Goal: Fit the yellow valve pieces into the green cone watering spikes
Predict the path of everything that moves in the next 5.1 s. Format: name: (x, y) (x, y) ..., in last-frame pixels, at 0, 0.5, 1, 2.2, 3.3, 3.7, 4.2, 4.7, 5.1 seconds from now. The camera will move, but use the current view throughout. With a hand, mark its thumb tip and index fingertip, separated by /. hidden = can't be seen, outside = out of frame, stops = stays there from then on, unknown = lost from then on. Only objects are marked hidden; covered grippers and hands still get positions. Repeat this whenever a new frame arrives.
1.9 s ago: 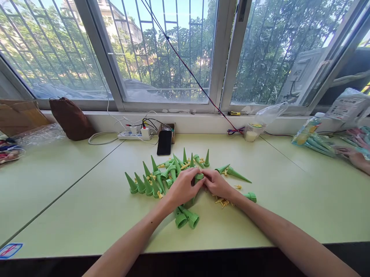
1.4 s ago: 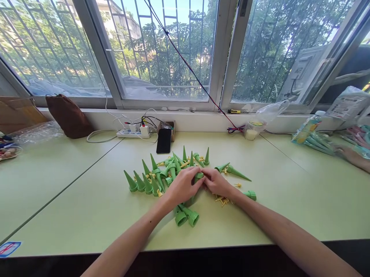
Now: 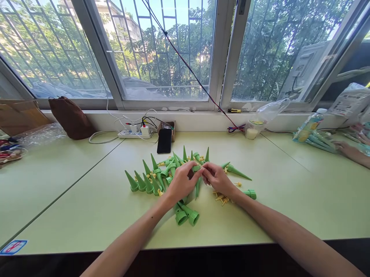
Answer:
right hand: (201, 168)/(202, 175) (202, 167)/(207, 178) (201, 168)/(202, 175) (201, 166)/(206, 177) (205, 167)/(208, 176) (209, 164)/(213, 176) (208, 162)/(207, 166) (208, 162)/(211, 170) (209, 162)/(215, 172)

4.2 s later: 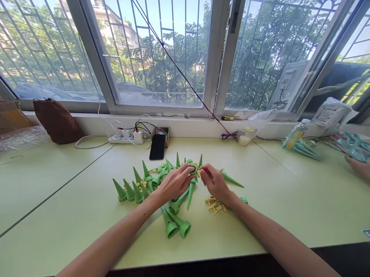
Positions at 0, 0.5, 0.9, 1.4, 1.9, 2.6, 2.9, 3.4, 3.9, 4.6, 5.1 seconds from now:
green cone watering spike: (193, 173) (195, 176) (195, 176) (193, 174) (194, 175) (195, 176) (183, 166) (142, 200) (135, 215) (133, 208) (131, 198)
yellow valve piece: (198, 174) (199, 174) (200, 173) (197, 172) (198, 174) (198, 175) (176, 185) (131, 206) (133, 204) (135, 201) hidden
left hand: (193, 176)/(196, 173) (195, 177)/(196, 175) (196, 178)/(196, 177) (193, 174)/(194, 174) (195, 178)/(196, 178) (194, 178)/(195, 179) (185, 166)/(184, 167) (168, 164)/(165, 166) (173, 167)/(172, 164) (142, 225)/(139, 227) (149, 213)/(151, 207)
right hand: (201, 170)/(200, 174) (202, 170)/(204, 178) (203, 169)/(208, 180) (199, 171)/(200, 174) (200, 171)/(207, 181) (200, 170)/(208, 182) (207, 165)/(202, 176) (200, 169)/(198, 181) (198, 170)/(199, 182) (196, 173)/(201, 184) (190, 183)/(188, 178)

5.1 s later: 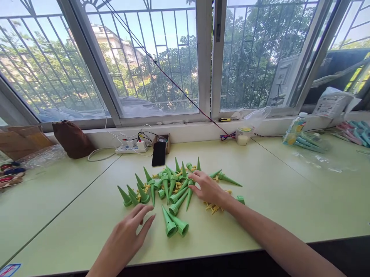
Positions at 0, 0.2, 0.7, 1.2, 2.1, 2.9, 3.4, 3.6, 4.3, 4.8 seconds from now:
green cone watering spike: (190, 192) (190, 192) (192, 179) (192, 175) (191, 179) (190, 182) (189, 181) (188, 183) (193, 188) (192, 190)
left hand: (152, 216)/(154, 211) (166, 216)/(168, 211) (191, 170)/(193, 167) (194, 178)/(196, 169) (196, 182)/(199, 175) (197, 184)/(201, 178) (197, 182)/(199, 176) (197, 182)/(197, 178) (195, 182)/(193, 178) (165, 153)/(159, 145)
right hand: (190, 186)/(188, 181) (191, 187)/(187, 184) (197, 171)/(193, 170) (199, 170)/(196, 169) (218, 178)/(218, 176) (217, 179)/(218, 181) (219, 178)/(219, 182) (212, 177)/(213, 182) (202, 187)/(203, 191) (200, 182)/(203, 189)

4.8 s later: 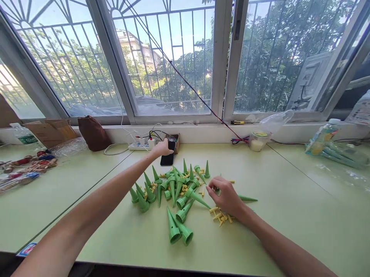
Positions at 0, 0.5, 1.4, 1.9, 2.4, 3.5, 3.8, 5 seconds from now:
green cone watering spike: (197, 198) (197, 198) (197, 198) (197, 198) (197, 198) hidden hidden (196, 183)
right hand: (208, 186)/(211, 193) (207, 188)/(210, 196) (207, 189)/(209, 196) (207, 190)/(210, 197) (209, 189)/(212, 197) (211, 194)/(207, 195) (208, 198)/(203, 194) (207, 190)/(204, 185)

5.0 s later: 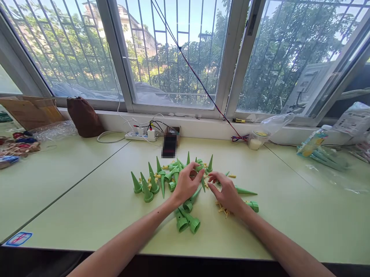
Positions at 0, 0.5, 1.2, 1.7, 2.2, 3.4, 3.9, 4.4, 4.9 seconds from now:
left hand: (205, 170)/(201, 172) (206, 172)/(203, 175) (206, 172)/(202, 175) (208, 174)/(205, 179) (209, 178)/(208, 182) (207, 178)/(206, 183) stops
right hand: (209, 183)/(207, 178) (210, 187)/(207, 189) (211, 185)/(208, 190) (216, 177)/(213, 178) (218, 176)/(215, 177) (217, 178)/(215, 180) (216, 178)/(216, 183) stops

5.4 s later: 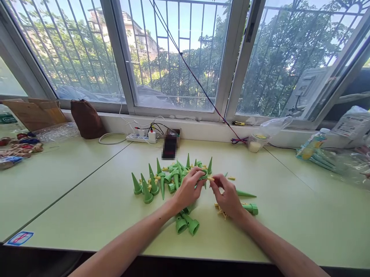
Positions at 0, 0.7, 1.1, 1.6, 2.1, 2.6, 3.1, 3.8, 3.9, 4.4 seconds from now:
yellow valve piece: (210, 178) (211, 181) (211, 181) (212, 184) (212, 186) (212, 186) (211, 181) stops
left hand: (204, 180)/(207, 179) (205, 181)/(209, 181) (205, 182)/(209, 183) (206, 184)/(209, 184) (205, 184)/(209, 187) (205, 183)/(210, 185) (205, 180)/(209, 179) (210, 190)/(210, 182) (212, 192)/(210, 183) (210, 189)/(209, 186)
right hand: (212, 182)/(211, 183) (212, 183)/(213, 187) (212, 183)/(213, 188) (213, 183)/(217, 193) (213, 183)/(220, 193) (213, 180)/(215, 192) (210, 183)/(210, 180) (211, 183)/(210, 186) (211, 183)/(210, 187) (211, 184)/(213, 195)

